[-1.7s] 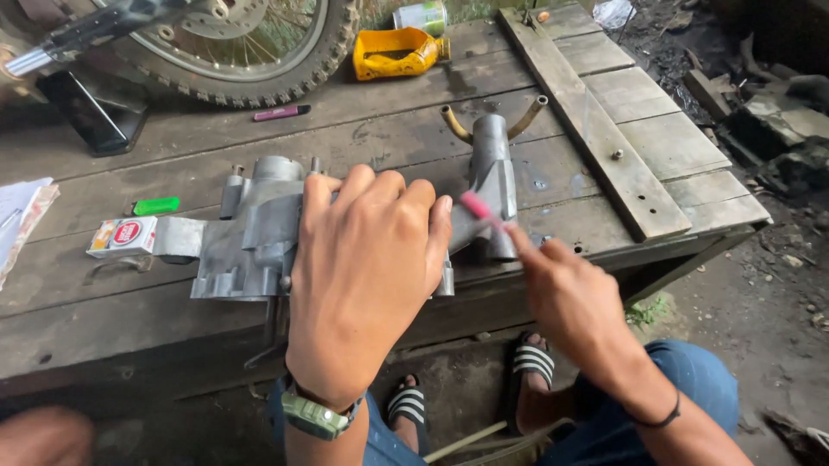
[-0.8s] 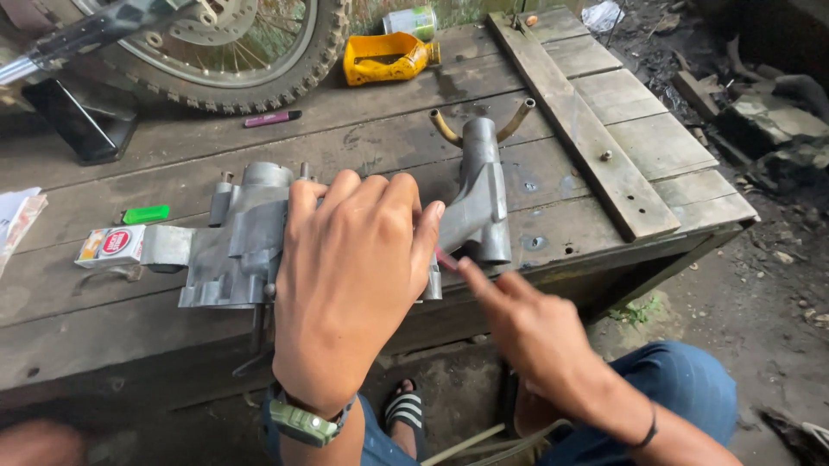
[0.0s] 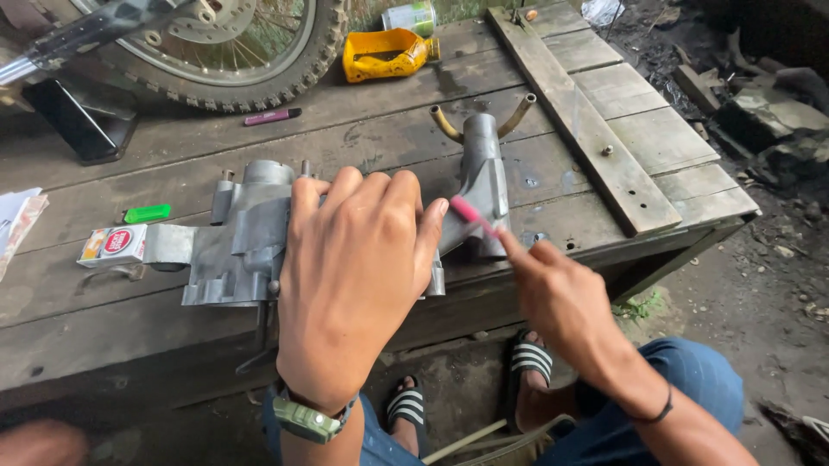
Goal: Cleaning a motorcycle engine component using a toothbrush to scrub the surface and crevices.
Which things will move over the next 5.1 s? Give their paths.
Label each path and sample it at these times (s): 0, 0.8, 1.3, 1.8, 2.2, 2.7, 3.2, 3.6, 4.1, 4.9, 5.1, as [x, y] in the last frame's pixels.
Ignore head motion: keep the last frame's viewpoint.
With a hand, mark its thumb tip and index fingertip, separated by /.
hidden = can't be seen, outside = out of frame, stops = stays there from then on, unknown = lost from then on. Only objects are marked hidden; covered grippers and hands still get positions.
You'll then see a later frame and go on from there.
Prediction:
pink toothbrush: [482, 221] [443, 264] [489, 208] [461, 242] [471, 248] [445, 229] [472, 236] [466, 226] [483, 219] [502, 210] [506, 202]
right hand: [525, 269]/[506, 230] [489, 312]/[458, 262] [534, 261]/[508, 209] [510, 289]/[480, 244] [528, 301]/[492, 251] [494, 281]/[462, 228] [524, 292]/[492, 243] [511, 284]/[481, 228] [531, 276]/[501, 226] [539, 269]/[517, 214] [545, 262]/[523, 210]

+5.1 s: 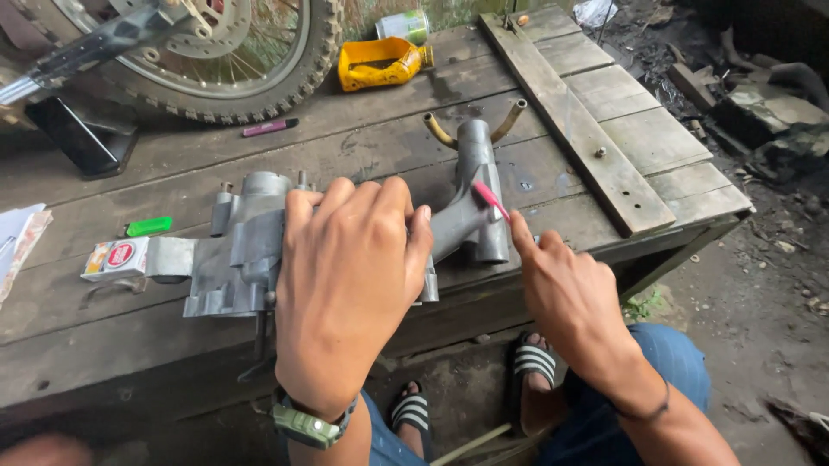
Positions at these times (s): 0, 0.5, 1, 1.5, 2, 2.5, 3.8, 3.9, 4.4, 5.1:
pink toothbrush: [500, 207] [498, 188] [493, 180] [488, 224] [469, 229] [464, 218] [455, 256] [445, 238] [451, 272] hidden
right hand: [540, 265]/[517, 214] [528, 240]/[512, 193] [521, 228]/[508, 187] [520, 287]/[504, 233] [500, 292]/[484, 237] [492, 279]/[481, 228] [499, 319]/[473, 262] [486, 298]/[464, 245] [495, 343]/[468, 278] [471, 350]/[444, 283]

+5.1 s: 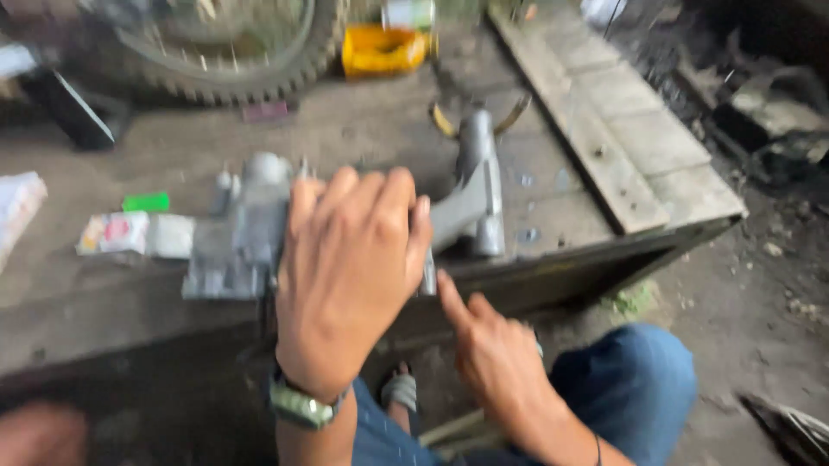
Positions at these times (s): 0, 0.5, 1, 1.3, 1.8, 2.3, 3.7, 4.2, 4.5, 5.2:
pink toothbrush: hidden hidden [435, 257] [453, 257] [488, 217] [440, 270] hidden [454, 250] [456, 253] [461, 261]
right hand: [467, 341]/[443, 275] [458, 332]/[440, 269] [472, 308]/[443, 255] [498, 313]/[468, 260] [521, 281]/[503, 225] [479, 332]/[448, 269] [480, 328]/[449, 271] [495, 309]/[464, 256] [465, 332]/[439, 280] [478, 305]/[467, 269]

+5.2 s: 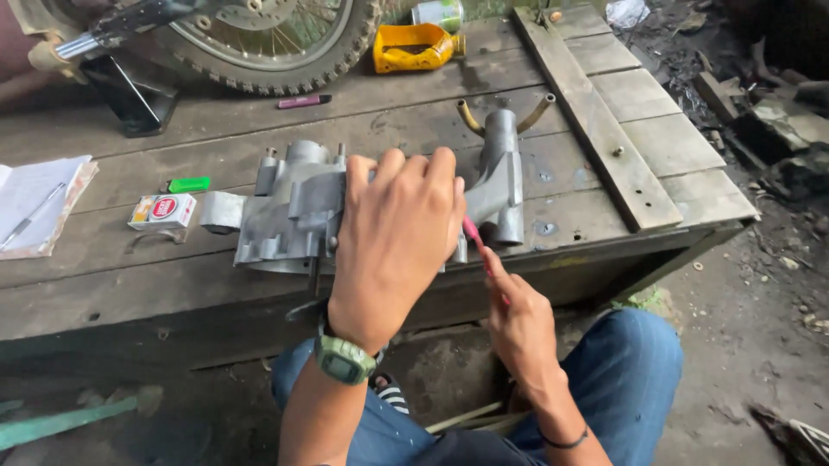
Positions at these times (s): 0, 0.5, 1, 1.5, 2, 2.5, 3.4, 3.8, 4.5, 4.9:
pink toothbrush: [479, 243] [502, 223] [515, 215] [529, 207] [517, 184] [497, 203] [503, 197] [519, 191] [490, 205] [515, 185]
left hand: [458, 183]/[445, 193] [459, 176]/[446, 189] [455, 185]/[443, 195] [465, 192]/[445, 196] [468, 189]/[448, 193] [467, 187]/[448, 193] [458, 189]/[449, 197] [442, 190]/[441, 201] stops
right hand: [493, 285]/[484, 251] [522, 264]/[510, 226] [483, 305]/[462, 272] [547, 210]/[560, 230] [549, 159]/[559, 176] [526, 178]/[543, 190] [533, 175]/[542, 160] [540, 171]/[555, 157] [512, 180]/[514, 171] [543, 160]/[551, 153]

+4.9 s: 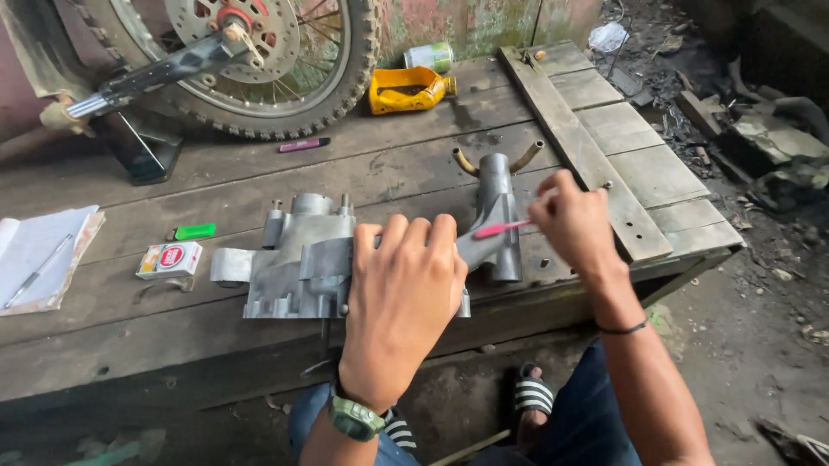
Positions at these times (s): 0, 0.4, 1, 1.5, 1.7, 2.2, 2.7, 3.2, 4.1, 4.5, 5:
pink toothbrush: [509, 227] [509, 232] [478, 261] [463, 268] [502, 250] [517, 231] [510, 238] [516, 229] [512, 244] [492, 250] [469, 256]
right hand: [535, 202]/[542, 196] [533, 215]/[547, 210] [519, 317]/[491, 266] [496, 307]/[472, 270] [531, 285]/[513, 254] [540, 275]/[526, 234] [538, 279]/[519, 237] [547, 290]/[526, 236] [547, 303]/[524, 249] [531, 313]/[505, 255] [512, 315]/[479, 258]

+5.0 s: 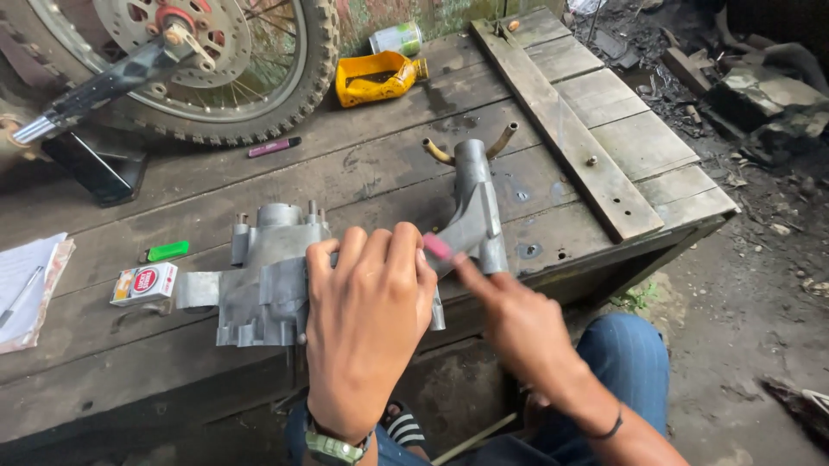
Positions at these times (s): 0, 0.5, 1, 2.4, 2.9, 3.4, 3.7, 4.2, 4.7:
pink toothbrush: [448, 255] [463, 246] [451, 253] hidden [475, 235] [472, 235] [471, 236] [468, 237] hidden
left hand: [415, 254]/[412, 261] [411, 254]/[410, 269] [423, 261]/[409, 265] [421, 263]/[409, 262] [412, 261]/[409, 265] [413, 264]/[409, 260] [408, 263]/[407, 264] [411, 258]/[413, 260] [423, 271]/[409, 263]
right hand: [498, 312]/[458, 255] [504, 303]/[472, 252] [493, 304]/[462, 257] [494, 299]/[464, 257] [513, 291]/[484, 244] [491, 308]/[454, 260] [470, 313]/[476, 319] [510, 291]/[480, 246] [491, 310]/[459, 261]

